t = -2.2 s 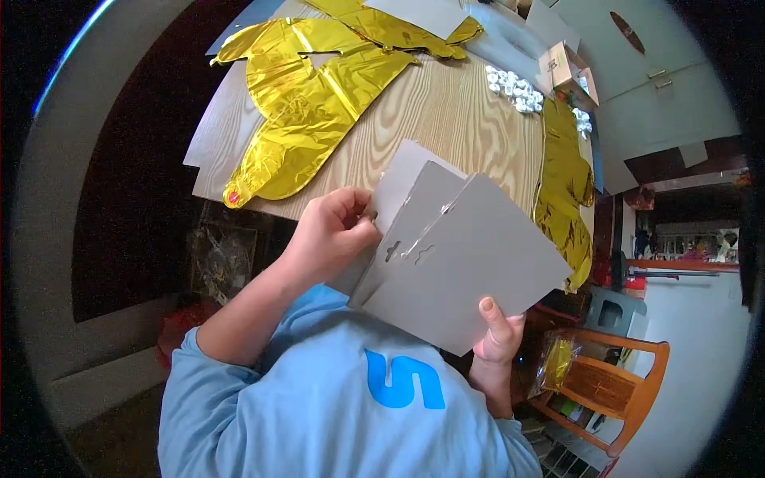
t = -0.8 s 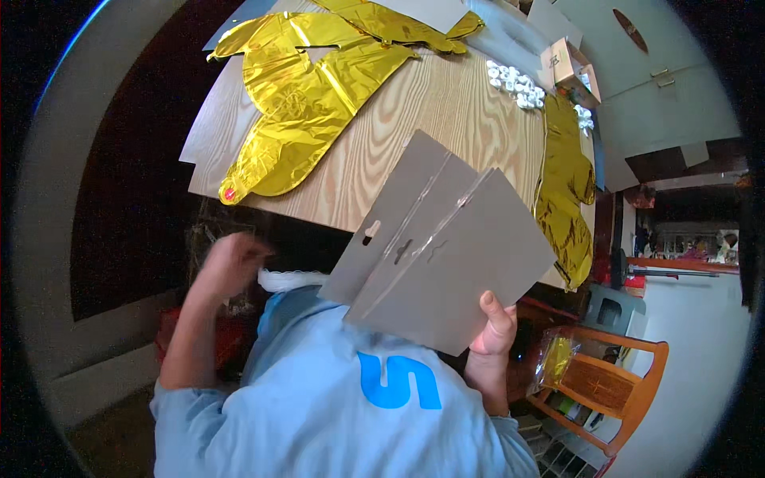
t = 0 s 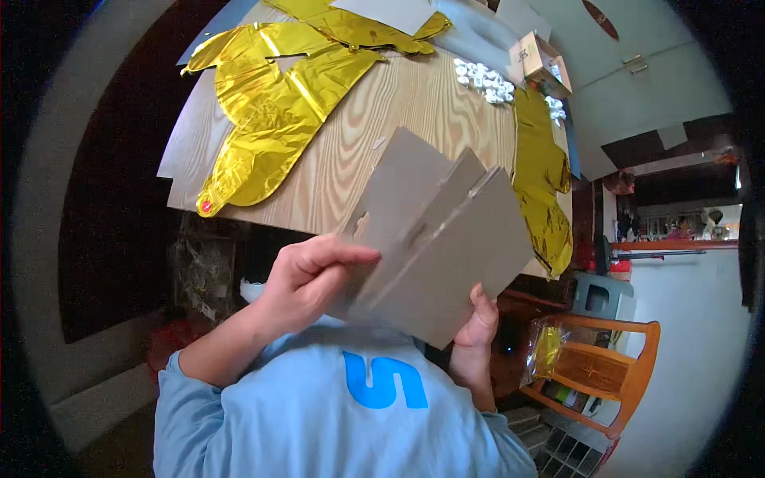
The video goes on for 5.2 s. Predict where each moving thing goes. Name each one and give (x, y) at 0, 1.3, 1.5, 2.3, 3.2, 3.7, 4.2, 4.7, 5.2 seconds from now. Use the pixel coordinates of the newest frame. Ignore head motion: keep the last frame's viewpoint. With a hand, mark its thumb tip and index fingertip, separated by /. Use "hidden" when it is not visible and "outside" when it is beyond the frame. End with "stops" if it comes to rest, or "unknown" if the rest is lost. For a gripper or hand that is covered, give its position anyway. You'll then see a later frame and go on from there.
grey cardboard sheet bundle: (448, 257) (504, 219) (503, 223) (499, 220) (498, 223) (484, 231) (492, 184) (481, 193) (488, 206)
grey cardboard sheet with hang slot: (392, 197) (484, 206) (484, 208) (482, 206) (479, 206) (467, 205) (455, 149) (416, 146) (448, 162)
grey cardboard sheet stack: (388, 12) (390, 21) (394, 21) (398, 11) (394, 3) outside stops
left hand: (346, 267)/(373, 254) (393, 0)/outside (395, 8)/outside (378, 38)/(394, 16) (384, 8)/outside (361, 4)/(363, 2) (448, 112)/(454, 104) (411, 158)/(408, 149) (417, 159)/(435, 153)
right hand: (479, 289)/(477, 259) (522, 241)/(512, 232) (519, 244)/(510, 237) (523, 241)/(509, 231) (523, 244)/(508, 231) (507, 252)/(497, 249) (517, 221)/(516, 203) (496, 229)/(509, 217) (510, 240)/(513, 214)

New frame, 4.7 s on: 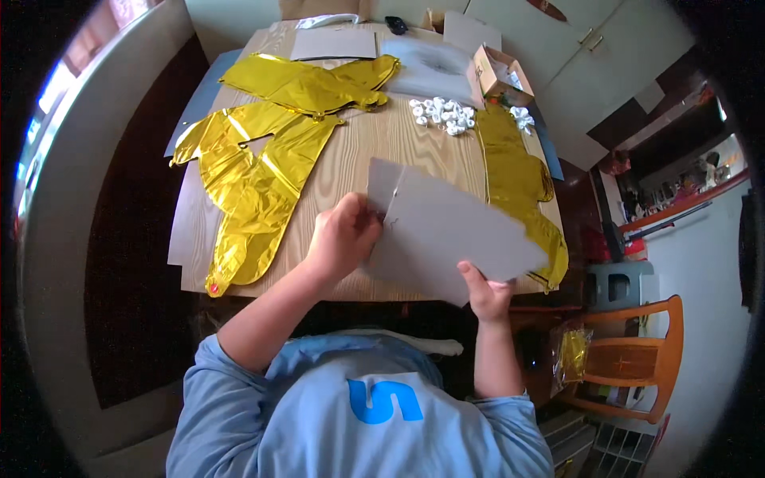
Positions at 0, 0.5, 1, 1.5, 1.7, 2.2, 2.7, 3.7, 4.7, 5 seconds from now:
grey cardboard sheet bundle: (445, 237) (458, 245) (410, 261) (395, 252) (405, 236) (459, 227) (452, 232) (394, 264) (398, 291) (405, 286)
grey cardboard sheet with hang slot: (382, 203) (414, 211) (359, 225) (350, 224) (353, 197) (324, 44) (332, 48) stops
left hand: (374, 220)/(370, 212) (369, 228)/(387, 216) (329, 298)/(339, 294) (342, 319)/(351, 314) (327, 271)/(331, 251) (287, 44)/(291, 41) (298, 34)/(285, 34) (330, 283)/(336, 268) (340, 278)/(338, 268) (337, 292)/(351, 278)
right hand: (467, 266)/(479, 251) (485, 272)/(486, 245) (440, 285)/(440, 256) (430, 280)/(420, 256) (437, 268)/(433, 249) (479, 247)/(476, 235) (470, 252)/(476, 244) (420, 295)/(424, 268) (410, 325)/(417, 308) (429, 316)/(438, 290)

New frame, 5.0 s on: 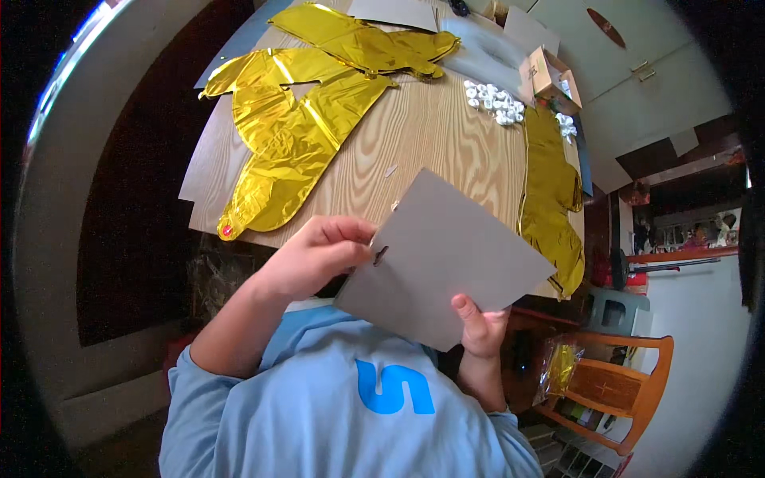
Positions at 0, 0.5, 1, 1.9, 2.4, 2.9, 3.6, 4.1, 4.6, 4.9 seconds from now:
grey cardboard sheet bundle: (442, 261) (430, 270) (424, 271) (418, 268) (430, 239) (444, 210) (439, 198) (434, 11) (399, 21) (389, 14)
left hand: (371, 253)/(388, 241) (362, 270)/(385, 257) (354, 274)/(373, 262) (337, 275)/(348, 261) (276, 303)/(260, 289) (382, 216)/(385, 198) (381, 197)/(381, 169) (413, 106)/(445, 85) (382, 40)/(389, 36) (368, 36)/(357, 7)
right hand: (458, 296)/(471, 272) (454, 301)/(461, 265) (446, 301)/(449, 266) (441, 294)/(447, 260) (454, 268)/(460, 241) (528, 252)/(535, 196) (468, 220)/(473, 205) (479, 27)/(483, 26) (418, 24)/(436, 21) (410, 33)/(428, 12)

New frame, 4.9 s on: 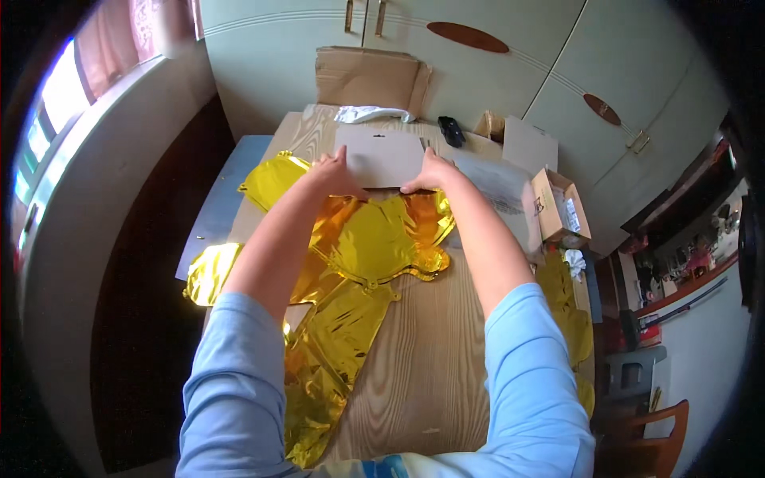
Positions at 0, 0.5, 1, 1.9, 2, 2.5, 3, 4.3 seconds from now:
small thin strip: hidden hidden hidden hidden hidden (503, 206) hidden outside
left hand: (359, 196)/(342, 152) (355, 181)/(344, 154) (353, 177)/(351, 165) outside outside unknown
right hand: (406, 191)/(424, 152) (414, 189)/(432, 157) (422, 186)/(436, 162) (467, 237)/(477, 198) (469, 236)/(476, 199) (504, 220)/(509, 204) outside outside

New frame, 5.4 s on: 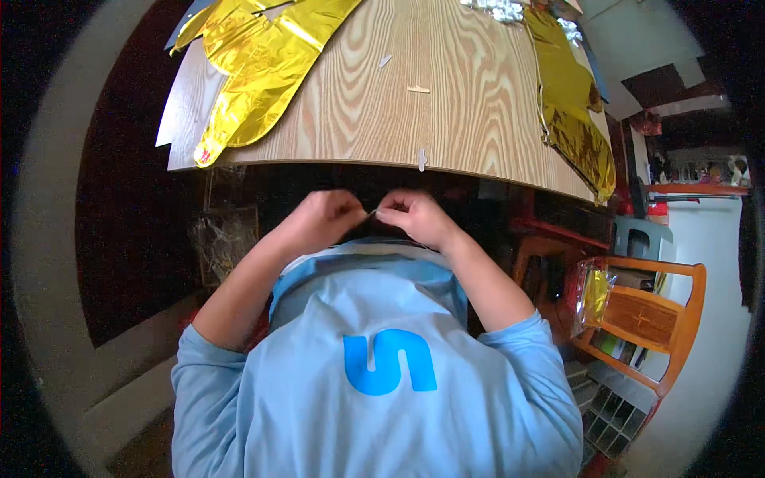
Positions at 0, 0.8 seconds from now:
small thin strip: (371, 214) (383, 231)

